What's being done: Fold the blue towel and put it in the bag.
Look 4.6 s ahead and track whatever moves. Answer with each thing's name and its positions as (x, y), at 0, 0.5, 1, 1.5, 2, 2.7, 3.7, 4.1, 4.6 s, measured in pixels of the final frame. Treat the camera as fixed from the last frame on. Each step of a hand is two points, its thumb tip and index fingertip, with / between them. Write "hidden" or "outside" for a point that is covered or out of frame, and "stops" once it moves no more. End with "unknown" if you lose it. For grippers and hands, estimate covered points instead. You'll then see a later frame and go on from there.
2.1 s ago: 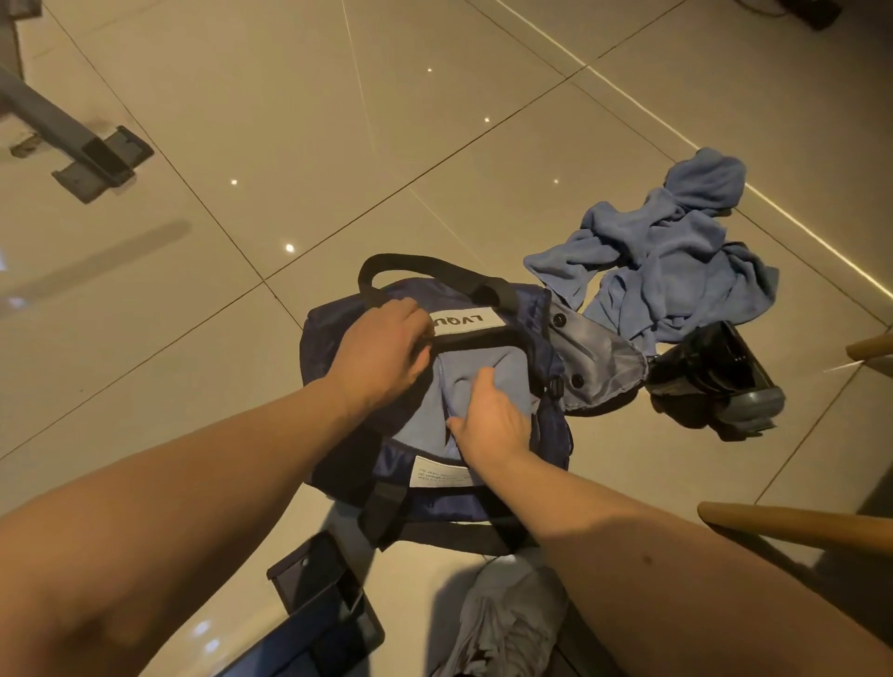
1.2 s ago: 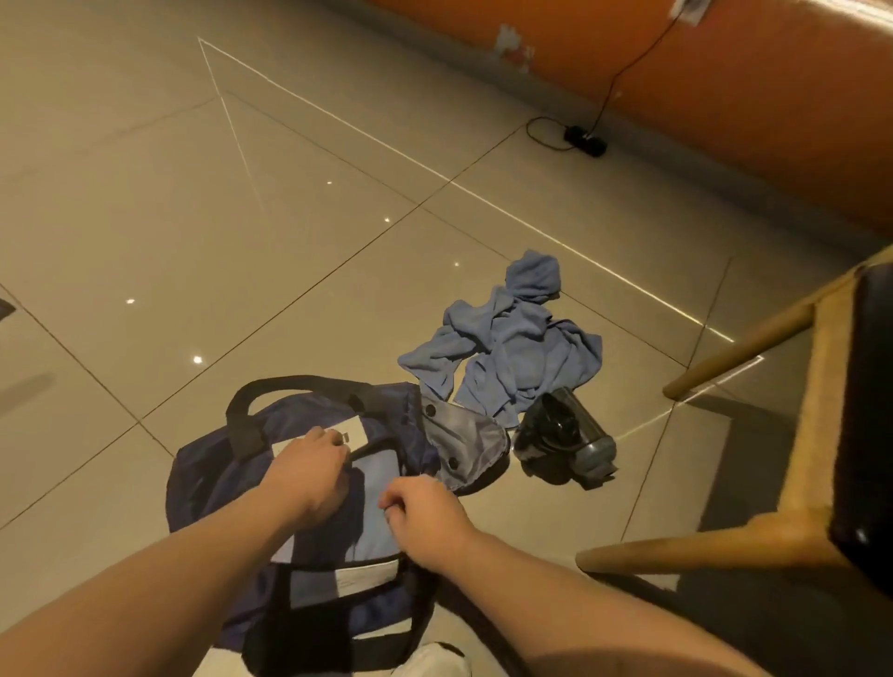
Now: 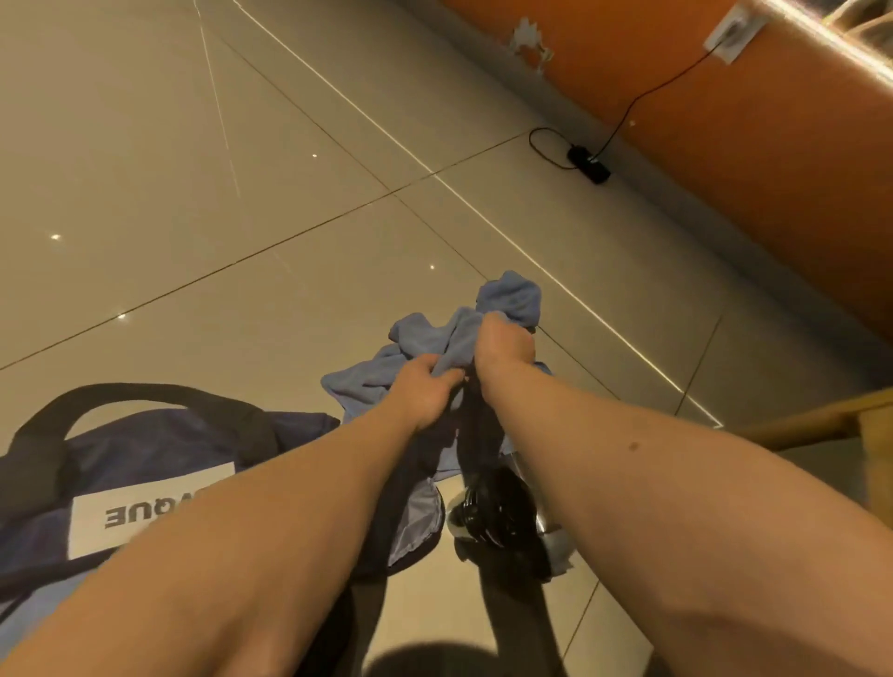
blue towel: (458, 349) (638, 69) hidden hidden hidden hidden outside outside outside
left hand: (458, 375)/(447, 389) outside unknown

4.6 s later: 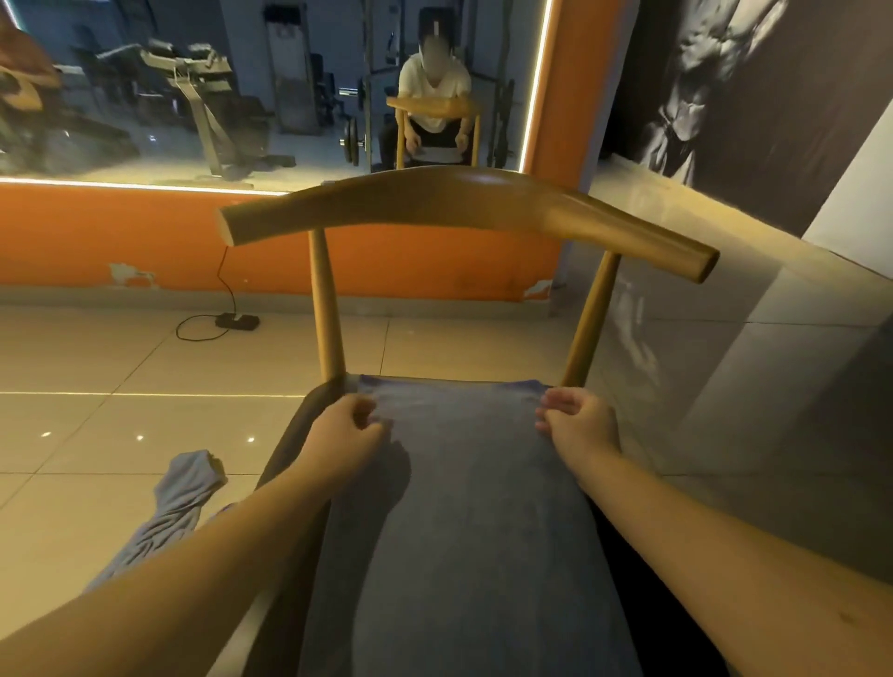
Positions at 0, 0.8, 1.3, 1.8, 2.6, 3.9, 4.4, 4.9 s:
blue towel: (467, 523) (468, 654) (467, 641) outside outside (497, 599) (469, 503) (462, 487)
left hand: (384, 423)/(381, 409) outside outside outside outside (301, 425)/(312, 430) (357, 366)/(354, 371) (387, 392)/(387, 390)
right hand: (548, 410)/(545, 396) outside outside outside outside (631, 461)/(624, 471) (559, 374)/(557, 390) (522, 402)/(526, 396)

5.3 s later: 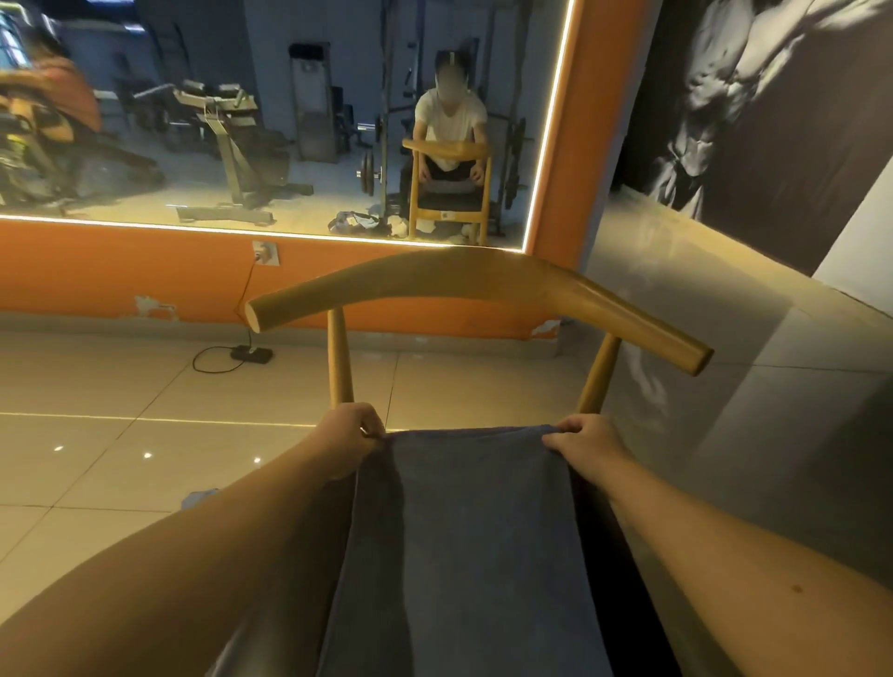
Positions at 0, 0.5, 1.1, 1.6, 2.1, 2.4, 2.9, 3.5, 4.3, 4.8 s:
blue towel: (467, 551) (474, 565) outside outside outside (472, 494) (452, 630) (442, 669) (453, 622) (449, 650)
left hand: (381, 444)/(382, 437) (305, 402)/(325, 376) (33, 467)/(84, 421) outside (172, 432)/(193, 415) (239, 303)/(248, 311) outside/(288, 676) (367, 586)/(360, 583) (407, 505)/(387, 461) outside
right hand: (546, 439)/(546, 438) (657, 411)/(653, 407) outside outside (816, 415)/(809, 430) (703, 304)/(713, 304) outside (552, 571)/(543, 558) (478, 499)/(501, 463) outside

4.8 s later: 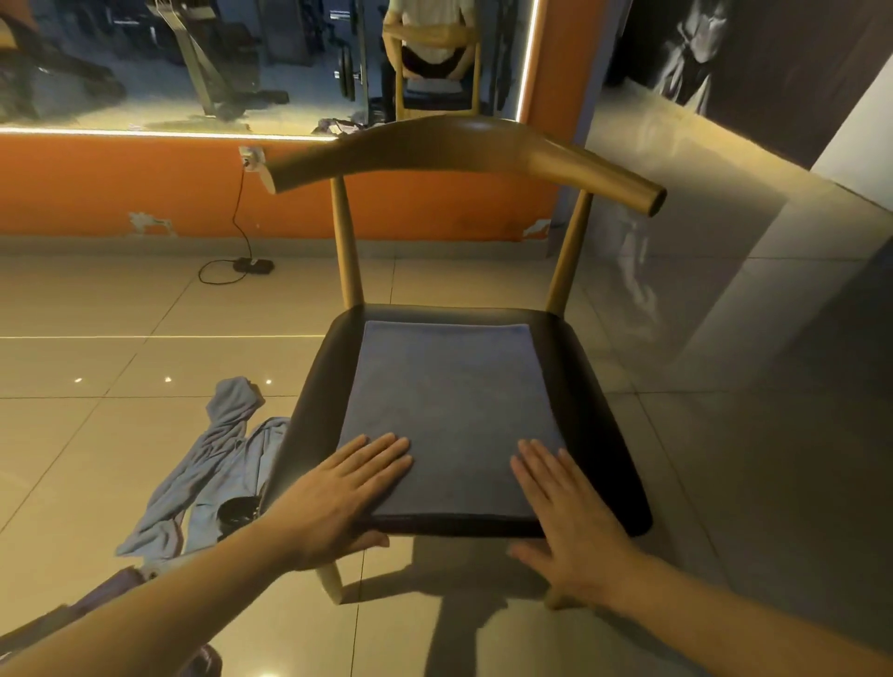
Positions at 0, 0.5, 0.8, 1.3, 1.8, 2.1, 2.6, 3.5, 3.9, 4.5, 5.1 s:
blue towel: (451, 419) (453, 419) (452, 411) (451, 422) (449, 405) (454, 383) (456, 383) (458, 388) (457, 384) (500, 459) (500, 488)
left hand: (396, 541)/(409, 456) (361, 517)/(377, 479) (386, 519)/(391, 472) (359, 494)/(377, 466) (360, 377)/(358, 383) (370, 325)/(369, 333) (373, 332)/(358, 320) (426, 366)/(396, 336) (528, 432)/(517, 378) (506, 556)/(525, 495) (507, 529)/(522, 536)
right hand: (505, 540)/(514, 454) (564, 500)/(549, 477) (568, 478)/(554, 459) (573, 489)/(555, 474) (553, 376)/(542, 383) (534, 332)/(527, 339) (528, 327)/(540, 326) (498, 351)/(498, 333) (515, 357)/(516, 359) (567, 498)/(572, 499) (601, 572)/(571, 496)

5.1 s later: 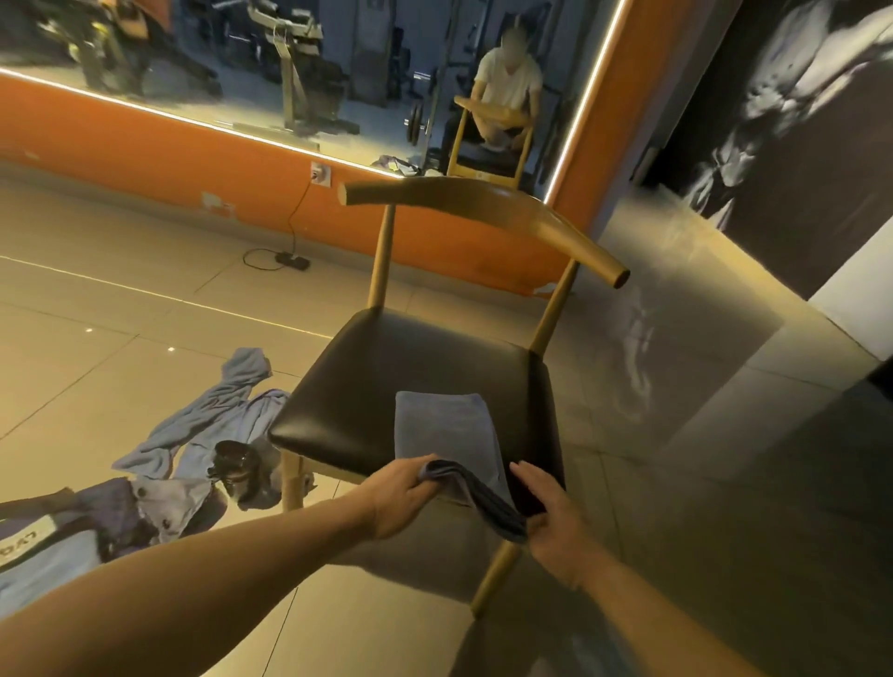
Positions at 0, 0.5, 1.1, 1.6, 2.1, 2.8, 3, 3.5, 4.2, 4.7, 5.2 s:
blue towel: (453, 449) (456, 427) (449, 433) (439, 434) (446, 447) (349, 498) (252, 488) (56, 537) outside outside outside
navy duffel bag: (77, 544) (77, 544) (77, 544) (77, 544) (77, 544) (77, 544) (77, 544) (77, 544) (11, 611) outside (22, 611)
left hand: (450, 472)/(460, 483) (424, 380)/(421, 380) (431, 379)/(428, 368) (438, 397)/(434, 388) (424, 423)/(413, 418) (335, 468)/(321, 472) (236, 476)/(214, 479) (32, 518)/(42, 527) outside outside outside
right hand: (514, 534)/(505, 473) (492, 403)/(480, 405) (473, 396)/(477, 408) (448, 407)/(465, 386) (478, 450)/(501, 440) (375, 502)/(390, 490) (267, 491)/(268, 502) (23, 561)/(72, 543) outside outside outside

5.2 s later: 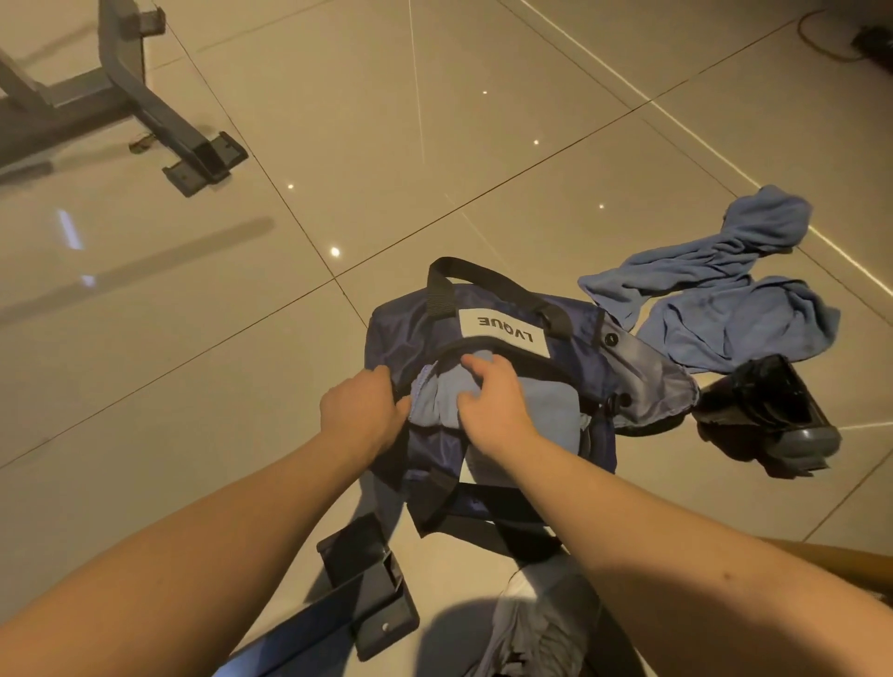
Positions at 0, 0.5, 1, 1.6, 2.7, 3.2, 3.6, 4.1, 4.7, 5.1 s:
blue towel: (449, 394) (460, 392) (464, 397) (488, 398) hidden hidden (511, 406) (511, 406) (511, 406) hidden
blue towel: (694, 261) (694, 261) (694, 261) (694, 261) (694, 261) (696, 262) (716, 206) outside hidden hidden
navy duffel bag: (495, 405) (492, 407) (492, 410) (494, 401) (520, 401) stops
left hand: (411, 388)/(381, 392) (421, 406)/(415, 408) (417, 441)/(411, 435) (443, 429)/(440, 376) (631, 324)/(615, 323) (626, 309)/(623, 297) (713, 207)/(709, 198) unknown
right hand: (473, 393)/(469, 355) (466, 402)/(484, 347) (470, 382)/(497, 342) (487, 423)/(487, 378) (696, 334)/(686, 328) (623, 313)/(630, 310) (803, 153)/(769, 164) unknown

